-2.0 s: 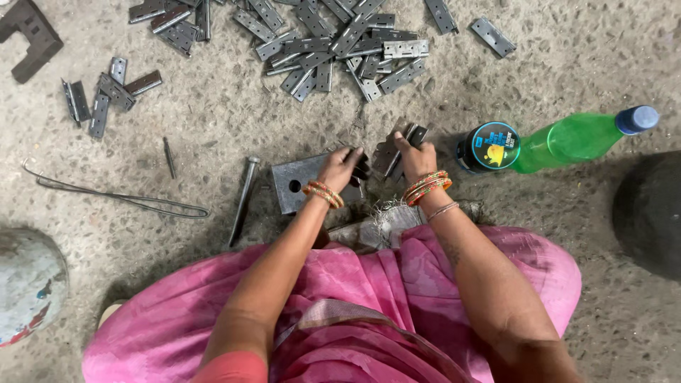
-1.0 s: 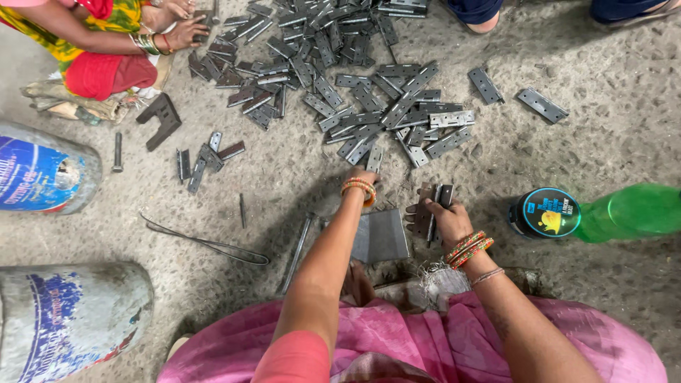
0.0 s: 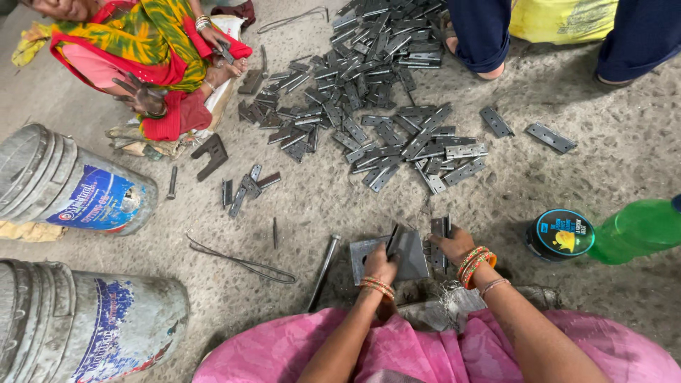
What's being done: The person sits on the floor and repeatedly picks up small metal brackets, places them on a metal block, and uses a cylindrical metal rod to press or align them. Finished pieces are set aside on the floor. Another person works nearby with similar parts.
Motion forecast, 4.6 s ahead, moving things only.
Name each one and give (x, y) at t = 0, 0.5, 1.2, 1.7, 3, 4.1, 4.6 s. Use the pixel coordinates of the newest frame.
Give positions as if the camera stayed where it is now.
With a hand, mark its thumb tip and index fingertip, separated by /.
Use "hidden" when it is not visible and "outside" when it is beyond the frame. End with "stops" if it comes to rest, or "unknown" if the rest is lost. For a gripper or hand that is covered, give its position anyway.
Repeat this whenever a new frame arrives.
stack of metal hinges: (441, 240) (443, 225) (426, 223) (431, 224) (435, 216) (451, 214) (447, 205)
steel hinge: (394, 240) (426, 226) (409, 228) (417, 226) hidden hidden hidden
steel hinge: (380, 177) (380, 177) (380, 177) (380, 177) (380, 177) (381, 174) (403, 205)
left hand: (396, 254)/(388, 249) (425, 236)/(416, 232) (400, 238)/(398, 233) (406, 240)/(403, 233) (434, 245)/(421, 225) (381, 175)/(381, 161) (393, 193)/(395, 187)
right hand: (429, 236)/(434, 232) (422, 225)/(438, 227) (409, 237)/(420, 227) (420, 235)/(424, 224) (425, 208)/(425, 207) (446, 204)/(445, 204) (439, 191)/(441, 192)

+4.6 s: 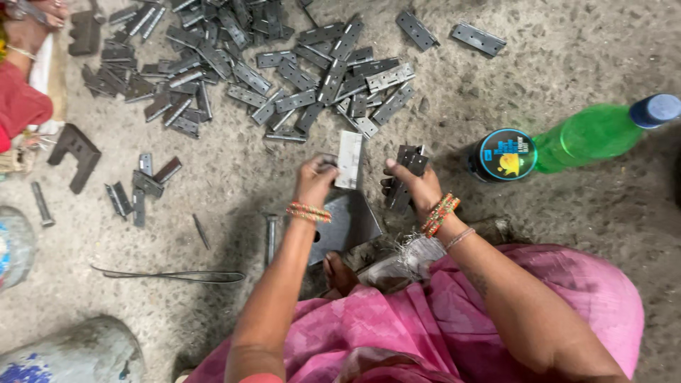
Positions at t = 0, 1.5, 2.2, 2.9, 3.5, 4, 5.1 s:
stack of metal hinges: (405, 176) (400, 169) (405, 186) (376, 202) (379, 192) hidden (369, 220)
steel hinge: (349, 160) (272, 168) (293, 218) (287, 212) (281, 203) (281, 204) (322, 233)
left hand: (339, 170)/(340, 162) (279, 175)/(270, 157) (296, 219)/(289, 209) (304, 228)/(294, 211) (298, 215)/(286, 205) (297, 217)/(287, 205) (347, 234)/(338, 232)
right hand: (393, 162)/(395, 159) (391, 161)/(387, 150) (396, 175)/(391, 172) (363, 193)/(362, 191) (358, 191)/(354, 182) (358, 186)/(354, 180) (362, 215)/(367, 211)

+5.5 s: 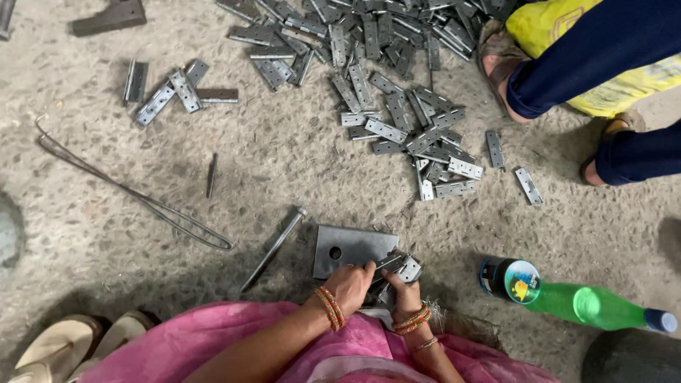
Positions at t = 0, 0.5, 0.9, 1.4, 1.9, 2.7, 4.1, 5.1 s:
stack of metal hinges: (399, 271) (401, 273) (395, 273) (395, 269) (392, 270) (391, 271) (380, 263) (393, 269)
steel hinge: (387, 263) (386, 264) (381, 264) (383, 261) (379, 260) (377, 261) (369, 255) hidden
steel hinge: (362, 133) (362, 133) (362, 133) (362, 133) (362, 133) (362, 133) (362, 133) (324, 198)
thin metal pin: (212, 174) (212, 174) (212, 174) (245, 158) (244, 165) (242, 168) (263, 170) (263, 170)
left hand: (366, 278)/(367, 269) (375, 262)/(364, 252) (212, 192)/(202, 185) (240, 166)/(233, 161) (261, 172)/(257, 160) (254, 170)/(255, 160) (361, 232)/(365, 189) (330, 223)/(327, 226)
right hand: (385, 272)/(390, 261) (394, 265)/(397, 253) (394, 267)/(397, 259) (394, 266)/(397, 258) (391, 265)/(394, 256) (390, 265)/(395, 255) (381, 256)/(383, 255) (385, 258)/(385, 256)

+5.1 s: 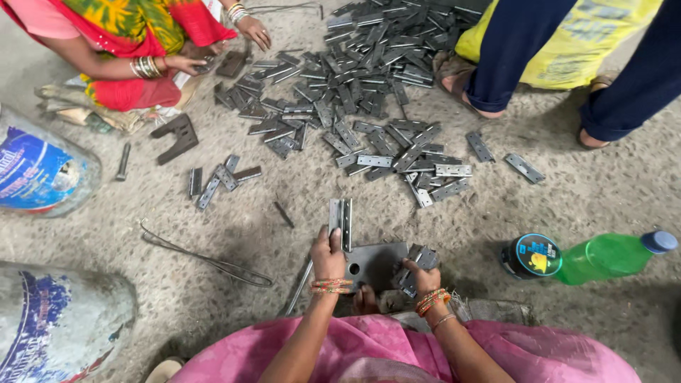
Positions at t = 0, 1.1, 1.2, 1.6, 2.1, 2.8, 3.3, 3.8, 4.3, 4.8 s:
stack of metal hinges: (416, 269) (418, 274) (421, 273) (424, 265) (426, 263) (417, 262) (420, 251) (410, 247) (402, 257) (409, 253)
steel hinge: (340, 223) (340, 220) (348, 232) (354, 220) (365, 242) (410, 245) (417, 248) hidden hidden hidden
left hand: (337, 232)/(337, 237) (339, 235)/(341, 242) (344, 239)/(343, 245) (349, 232)/(351, 239) (360, 241)/(360, 251) (399, 257)/(394, 260) (415, 268)/(395, 247) (399, 261)/(392, 237) (392, 262)/(391, 239) (399, 262)/(398, 241)
right hand: (405, 261)/(406, 260) (409, 268)/(411, 269) (411, 265)/(413, 268) (414, 258)/(417, 258) (415, 255)/(417, 252) (424, 245)/(404, 253) (417, 253)/(414, 251) (402, 256)/(403, 246) (394, 265)/(403, 245) (397, 264)/(401, 238)

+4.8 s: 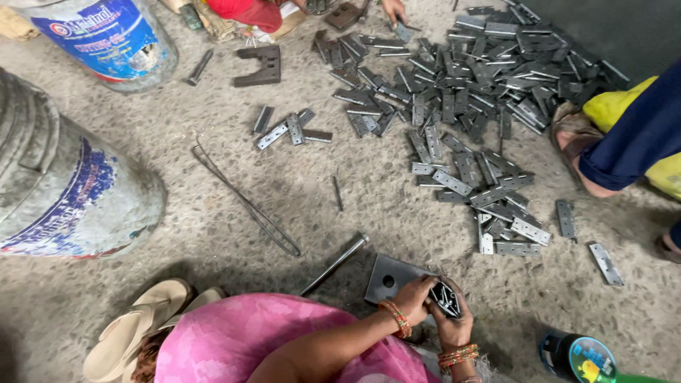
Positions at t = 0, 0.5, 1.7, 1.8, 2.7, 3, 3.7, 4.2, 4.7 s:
stack of metal hinges: (444, 298) (442, 304) (447, 296) (447, 297) (445, 300) (438, 302) (438, 314) (440, 301) (439, 305)
long steel bolt: (334, 265) (334, 265) (389, 231) (429, 236) (434, 310) (458, 331) (448, 318) (433, 287) (398, 268)
left hand: (427, 301)/(436, 280) (399, 297)/(405, 275) (380, 244)/(369, 243) (402, 262)/(394, 257) (417, 315)/(411, 308) (424, 333)/(427, 317) (409, 329)/(411, 313) (407, 299)/(406, 285) (386, 276)/(380, 273)
right hand: (427, 303)/(443, 280) (424, 306)/(436, 290) (430, 296)/(437, 287) (430, 298)/(436, 290) (429, 296)/(438, 287) (426, 303)/(438, 288) (427, 306)/(450, 300) (421, 294)/(434, 282) (419, 301)/(434, 288)

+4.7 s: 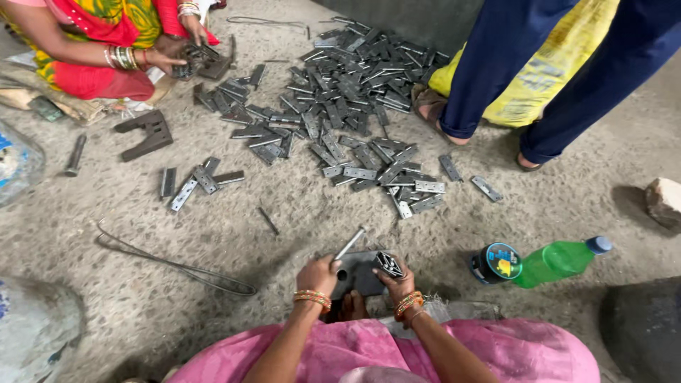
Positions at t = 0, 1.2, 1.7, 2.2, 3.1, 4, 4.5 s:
stack of metal hinges: (389, 265) (410, 282) outside hidden hidden hidden hidden
steel hinge: hidden hidden hidden hidden hidden (364, 222) (353, 249)
long steel bolt: (345, 249) (298, 259) stops
left hand: (338, 261)/(333, 262) (310, 282)/(303, 242) (310, 297)/(299, 267) (315, 305)/(303, 277) (375, 230)/(374, 214) (372, 219)/(366, 216) (357, 256)/(352, 252)
right hand: (373, 270)/(380, 254) (420, 274)/(414, 275) outside unknown

